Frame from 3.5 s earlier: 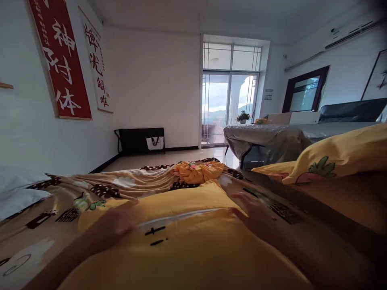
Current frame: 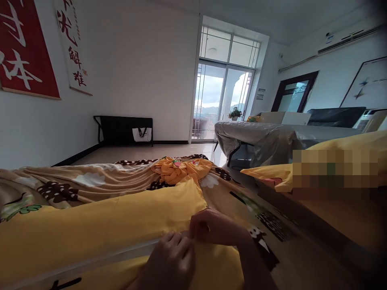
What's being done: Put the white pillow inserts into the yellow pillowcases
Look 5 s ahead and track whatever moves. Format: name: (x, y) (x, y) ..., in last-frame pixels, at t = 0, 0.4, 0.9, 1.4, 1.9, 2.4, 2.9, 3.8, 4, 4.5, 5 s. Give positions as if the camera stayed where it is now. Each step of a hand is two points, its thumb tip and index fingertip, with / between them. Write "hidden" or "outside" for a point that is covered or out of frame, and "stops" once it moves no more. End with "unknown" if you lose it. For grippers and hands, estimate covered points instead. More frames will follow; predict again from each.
pillow in yellow zippered pillowcase: (106, 258) (105, 261) (107, 262) (108, 265) (108, 266) (102, 268) (101, 268) (101, 271) (101, 271) (101, 273) (104, 273)
left hand: (186, 252)/(189, 263) (188, 234)/(189, 241) (190, 236)/(191, 250) (190, 228)/(189, 238) (186, 231)/(188, 240) (179, 230)/(182, 238) (180, 232)/(183, 240) (174, 233)/(175, 242) (171, 233)/(172, 243) (166, 235)/(167, 246) (118, 243)/(119, 256)
right hand: (203, 236)/(193, 239) (200, 235)/(197, 240) (200, 236)/(197, 241) (199, 235)/(196, 233) (199, 235)/(199, 234) (198, 227)/(193, 225) (194, 237)/(189, 238) (197, 237)/(191, 241) (196, 235)/(190, 239) (184, 240)/(184, 246) (184, 237)/(183, 242)

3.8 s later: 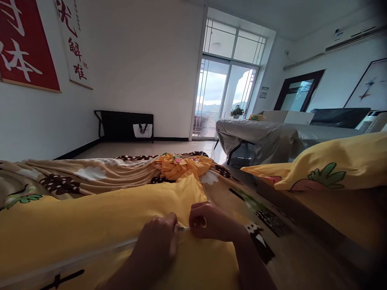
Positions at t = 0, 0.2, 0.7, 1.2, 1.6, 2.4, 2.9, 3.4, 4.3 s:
pillow in yellow zippered pillowcase: (104, 258) (104, 258) (105, 259) (107, 260) (99, 269) (101, 265) (136, 221) (133, 231) (135, 230)
left hand: (174, 225)/(175, 234) (172, 225)/(173, 234) (167, 226)/(168, 237) (120, 233)/(121, 245) (117, 232)/(119, 241) (83, 239)/(88, 246) (114, 198)/(118, 203) (105, 211)/(112, 219) (104, 212)/(112, 216)
right hand: (197, 229)/(191, 233) (196, 227)/(190, 231) (184, 232)/(184, 237) (184, 229)/(183, 234) (135, 239)/(132, 244) (140, 224)/(133, 233) (156, 186)/(152, 191) (125, 212)/(119, 211) (123, 216)/(118, 221)

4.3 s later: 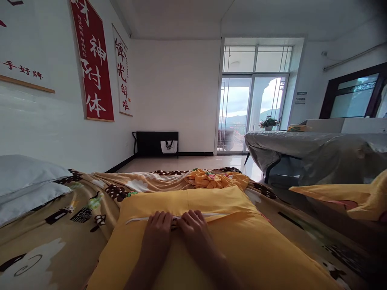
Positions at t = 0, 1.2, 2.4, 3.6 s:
left hand: (167, 219)/(171, 223) (171, 222)/(175, 228) (148, 218)/(149, 226) (125, 224)/(126, 231)

